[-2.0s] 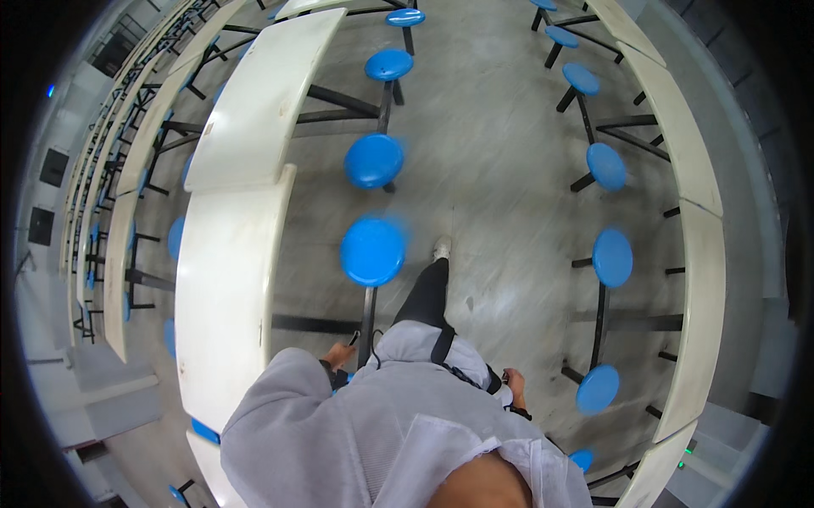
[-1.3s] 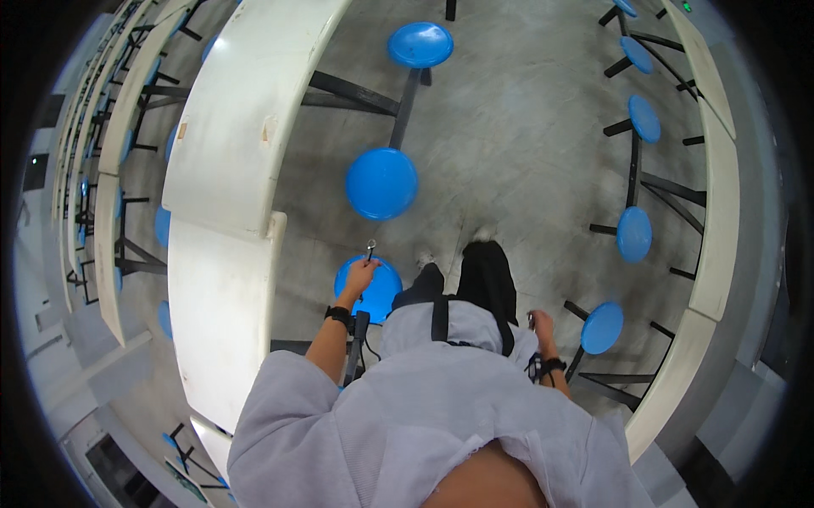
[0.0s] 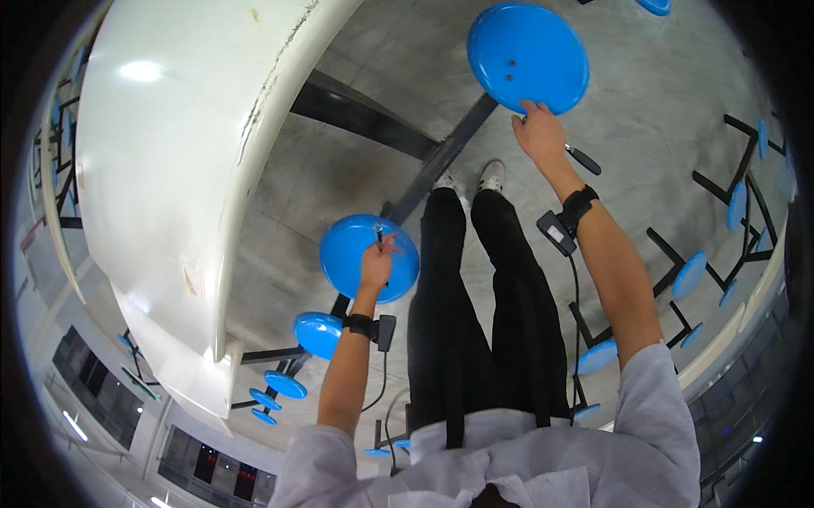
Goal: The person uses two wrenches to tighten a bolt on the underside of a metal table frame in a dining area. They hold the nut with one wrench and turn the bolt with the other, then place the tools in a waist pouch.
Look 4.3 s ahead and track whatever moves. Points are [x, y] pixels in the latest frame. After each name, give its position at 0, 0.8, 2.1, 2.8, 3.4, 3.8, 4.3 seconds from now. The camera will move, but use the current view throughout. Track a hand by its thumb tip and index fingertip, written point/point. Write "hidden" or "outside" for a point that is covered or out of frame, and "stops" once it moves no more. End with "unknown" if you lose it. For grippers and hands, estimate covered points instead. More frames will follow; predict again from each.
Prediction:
silver socket wrench: [380, 246] [397, 204] [608, 475] [309, 326] hidden hidden hidden
ratchet wrench with black handle: [571, 151] [573, 129] [634, 412] [610, 469] hidden hidden hidden
left hand: [395, 238]/[400, 238] [413, 200]/[415, 201] [615, 458]/[610, 453] [326, 331]/[332, 347] [353, 336]/[357, 349] [346, 336]/[350, 349] [334, 335]/[336, 347]
right hand: [520, 117]/[526, 105] [518, 102]/[524, 89] [626, 394]/[621, 399] [598, 475]/[588, 472] [548, 418]/[540, 411] [550, 446]/[543, 436] [576, 457]/[568, 461]

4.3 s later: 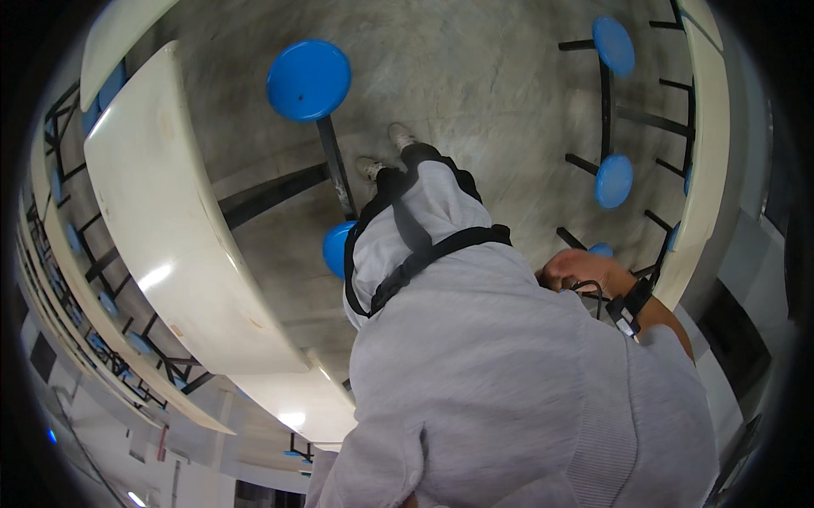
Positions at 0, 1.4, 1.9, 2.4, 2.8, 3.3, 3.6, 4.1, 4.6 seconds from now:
silver socket wrench: hidden [536, 325] [529, 323] [306, 228] [350, 282] [337, 195] stops
ratchet wrench with black handle: hidden [609, 344] [654, 187] [645, 44] [415, 133] [389, 190] [380, 188] [371, 180] [370, 177]
left hand: [357, 308]/[366, 315] [528, 352]/[529, 335] [533, 351]/[534, 331] [291, 224]/[308, 224] [346, 258]/[354, 256] [352, 188]/[347, 187] [349, 187]/[339, 188] stops
right hand: [553, 273]/[559, 282] [596, 376]/[601, 375] [748, 324]/[736, 311] outside/[597, 11] [376, 128]/[379, 131] [365, 178]/[366, 177] [357, 174]/[357, 172] [359, 183]/[359, 180] [359, 183]/[359, 179]

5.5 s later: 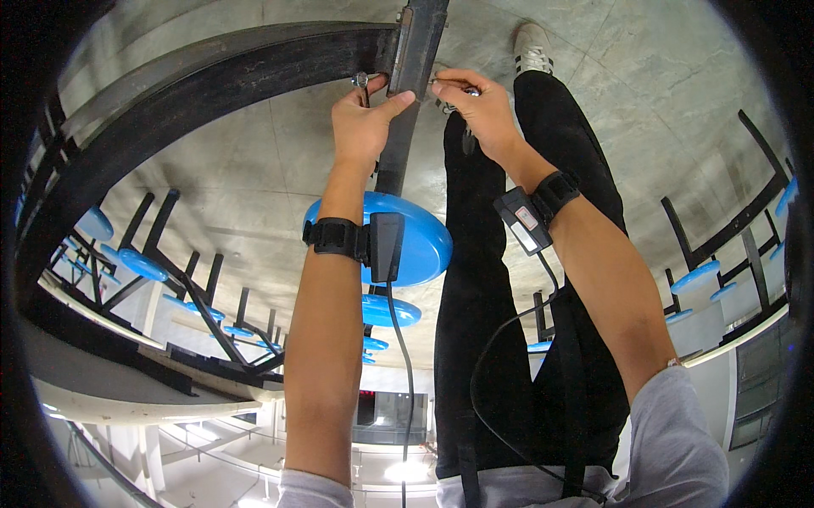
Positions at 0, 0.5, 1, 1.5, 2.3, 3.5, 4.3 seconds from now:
ratchet wrench with black handle: [464, 124] [469, 122] [465, 115] [459, 124] [466, 119] [460, 108] hidden

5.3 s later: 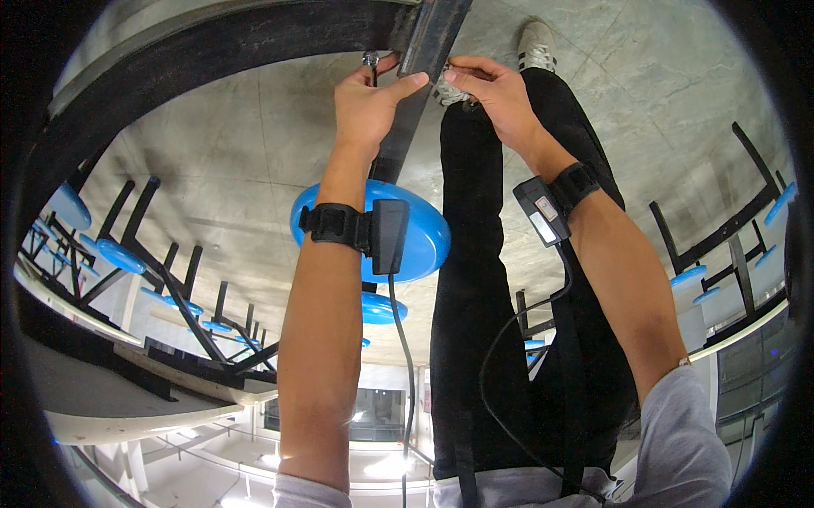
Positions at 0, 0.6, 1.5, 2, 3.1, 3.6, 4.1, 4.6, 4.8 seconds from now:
ratchet wrench with black handle: [468, 102] [467, 101] [463, 107] [464, 109] [466, 114] [464, 118] [461, 110] [459, 114] [465, 121]
right hand: [451, 76]/[449, 66] [448, 77]/[448, 69] [459, 60]/[445, 84] [458, 60]/[447, 80] [456, 67]/[447, 76] [452, 75]/[448, 75] [455, 63]/[444, 82] stops

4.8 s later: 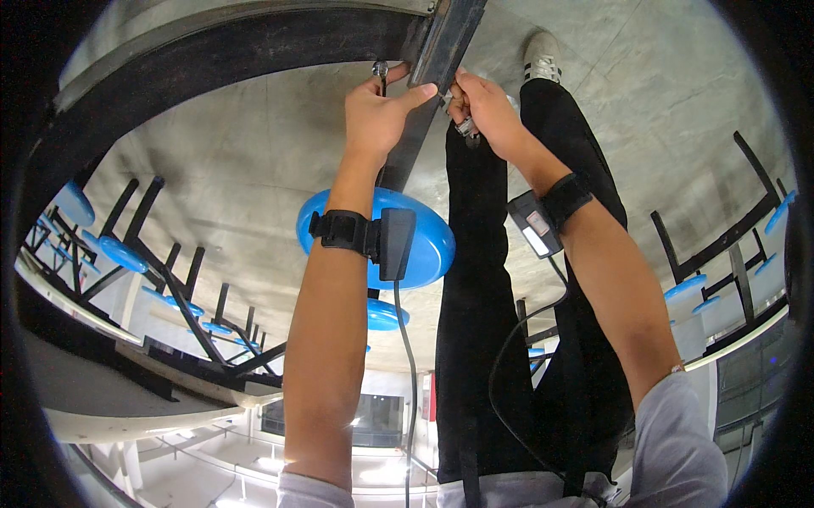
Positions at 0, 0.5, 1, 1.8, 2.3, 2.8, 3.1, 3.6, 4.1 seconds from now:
silver socket wrench: [382, 81] [377, 86] [381, 80] [376, 107] [383, 113] [409, 110] [399, 112] [407, 50] [394, 51]
ratchet wrench with black handle: [469, 132] [461, 125] [474, 133] [459, 149] [536, 120] hidden hidden [528, 93] hidden
small metal nut: hidden hidden hidden hidden hidden hidden hidden [508, 63] [445, 56]
left hand: [431, 92]/[407, 75] [429, 93]/[401, 78] [428, 98]/[399, 84] [417, 111]/[393, 96] [425, 118]/[404, 103] [439, 112]/[417, 99] [425, 112]/[398, 98] [426, 50]/[393, 39] [424, 60]/[405, 68]
right hand: [459, 77]/[450, 99] [456, 78]/[450, 93] [454, 81]/[448, 102] [446, 88]/[436, 110] [522, 48]/[530, 59] unknown

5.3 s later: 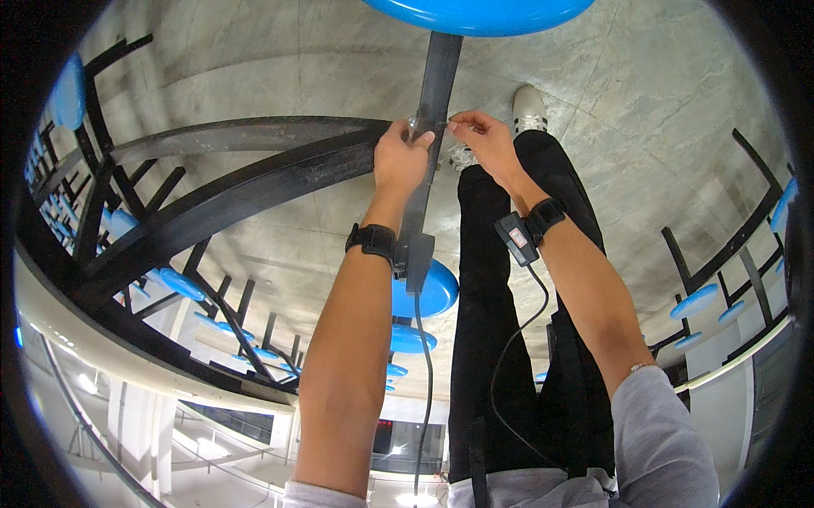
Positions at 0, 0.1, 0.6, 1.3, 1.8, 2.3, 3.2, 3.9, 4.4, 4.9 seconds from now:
ratchet wrench with black handle: hidden hidden hidden [462, 149] [464, 152] [465, 155] [465, 160] [460, 161] [473, 169] [481, 169]
right hand: [453, 130]/[454, 125] [453, 129]/[453, 121] [454, 126]/[454, 119] [461, 118]/[455, 123] [456, 116]/[452, 130] [459, 120]/[455, 130] [457, 123]/[450, 134] [454, 121]/[450, 132] [454, 115]/[452, 135] [462, 114]/[457, 133]

